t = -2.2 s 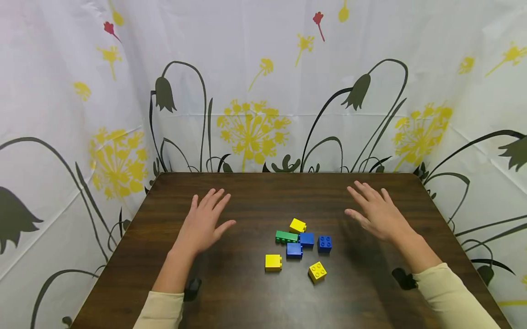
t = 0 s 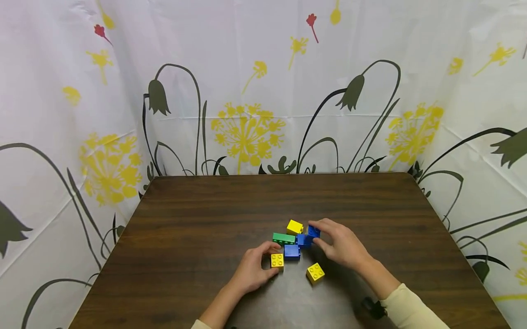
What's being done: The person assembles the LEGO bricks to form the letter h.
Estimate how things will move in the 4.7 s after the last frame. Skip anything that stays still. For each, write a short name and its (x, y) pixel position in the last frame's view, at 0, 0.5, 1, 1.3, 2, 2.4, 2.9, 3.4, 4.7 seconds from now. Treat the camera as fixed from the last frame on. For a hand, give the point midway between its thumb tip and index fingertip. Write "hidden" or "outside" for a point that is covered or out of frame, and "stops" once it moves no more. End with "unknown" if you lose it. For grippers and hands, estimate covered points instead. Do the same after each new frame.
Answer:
yellow square brick: (277, 261) (276, 262) (275, 265) hidden hidden hidden hidden hidden (256, 257)
blue square brick: (314, 231) (282, 251) (278, 258) (277, 257) (277, 258) (277, 258) (277, 258) (278, 258) (254, 248)
left hand: (270, 257) (270, 255) (269, 256) (271, 257) (272, 258) (274, 258) (274, 256) (272, 258) (247, 249)
right hand: (299, 232) (271, 248) (263, 254) (264, 253) (264, 252) (264, 253) (266, 254) (264, 254) (296, 242)

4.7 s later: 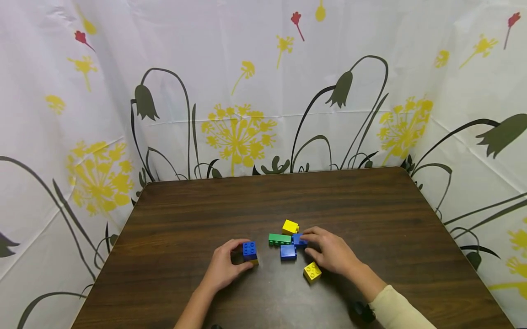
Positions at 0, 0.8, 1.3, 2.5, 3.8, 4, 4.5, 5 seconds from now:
yellow square brick: (312, 272) (312, 272) (313, 272) (293, 268) hidden hidden hidden hidden
blue square brick: (299, 240) (298, 240) (300, 242) (295, 248) (293, 264) stops
left hand: (242, 252) (289, 269) (307, 270) (285, 267) stops
right hand: (291, 242) (288, 242) (287, 242) (285, 245) (281, 261) stops

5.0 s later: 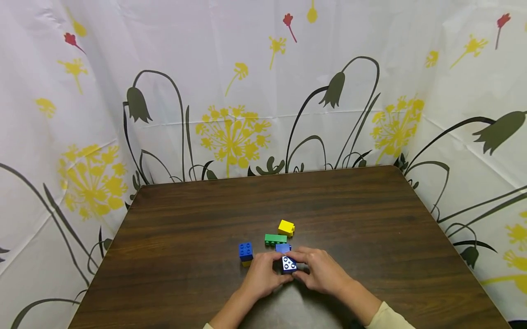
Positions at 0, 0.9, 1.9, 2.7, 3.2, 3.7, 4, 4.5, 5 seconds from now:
yellow square brick: (246, 262) hidden (247, 262) (241, 265) (232, 265) stops
yellow square brick: hidden hidden (280, 271) (265, 265) (253, 263) (248, 263) stops
blue square brick: (245, 251) (245, 251) (245, 251) (239, 254) (230, 254) stops
blue square brick: (289, 265) (288, 264) (279, 260) (265, 254) (252, 252) (246, 252) stops
long green brick: (275, 239) (275, 239) (275, 239) (275, 239) (275, 239) (275, 239) (273, 239) (269, 239) (266, 232)
left hand: (282, 265) (275, 266) (240, 250) (235, 256) (226, 255) stops
right hand: (278, 262) (279, 263) (268, 258) (255, 252) (244, 251) (238, 251) (247, 244) (263, 236) (257, 230)

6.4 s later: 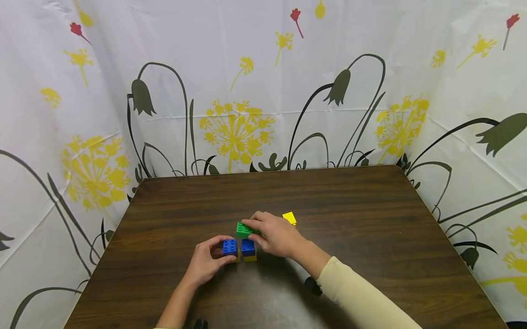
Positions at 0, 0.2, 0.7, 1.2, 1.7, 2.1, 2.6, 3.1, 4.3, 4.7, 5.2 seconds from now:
long green brick: (246, 229) (240, 238) (234, 243) stops
right hand: (236, 229) (230, 236) (224, 243) (223, 244) (224, 244) (224, 243) (222, 243) (223, 244) (233, 242) stops

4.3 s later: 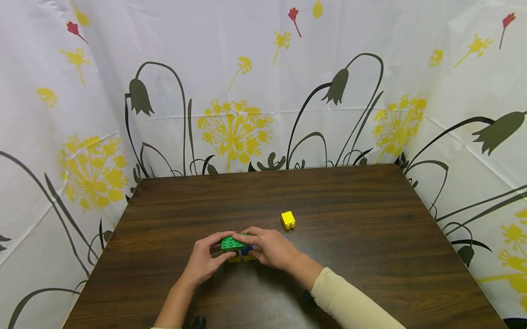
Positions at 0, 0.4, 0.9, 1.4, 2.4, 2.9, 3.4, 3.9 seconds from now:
right hand: (232, 242) (233, 242) (235, 240) (236, 241) (235, 242) (235, 243) (234, 242) (243, 236)

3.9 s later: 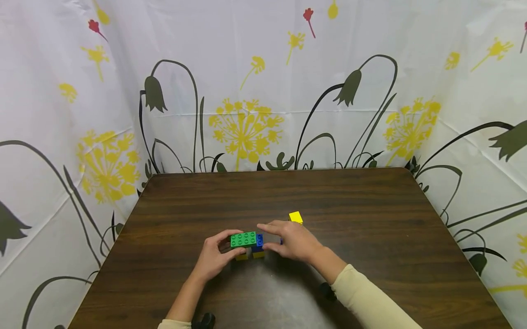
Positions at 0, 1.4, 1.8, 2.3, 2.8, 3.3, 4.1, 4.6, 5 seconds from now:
yellow square brick: (296, 218) (295, 220) (295, 220) (296, 219) (296, 219) (295, 213) (255, 218) (237, 231) (234, 234)
right hand: (251, 234) (286, 220) (285, 222) (285, 221) (285, 221) (284, 213) (244, 216) (226, 227) (223, 231)

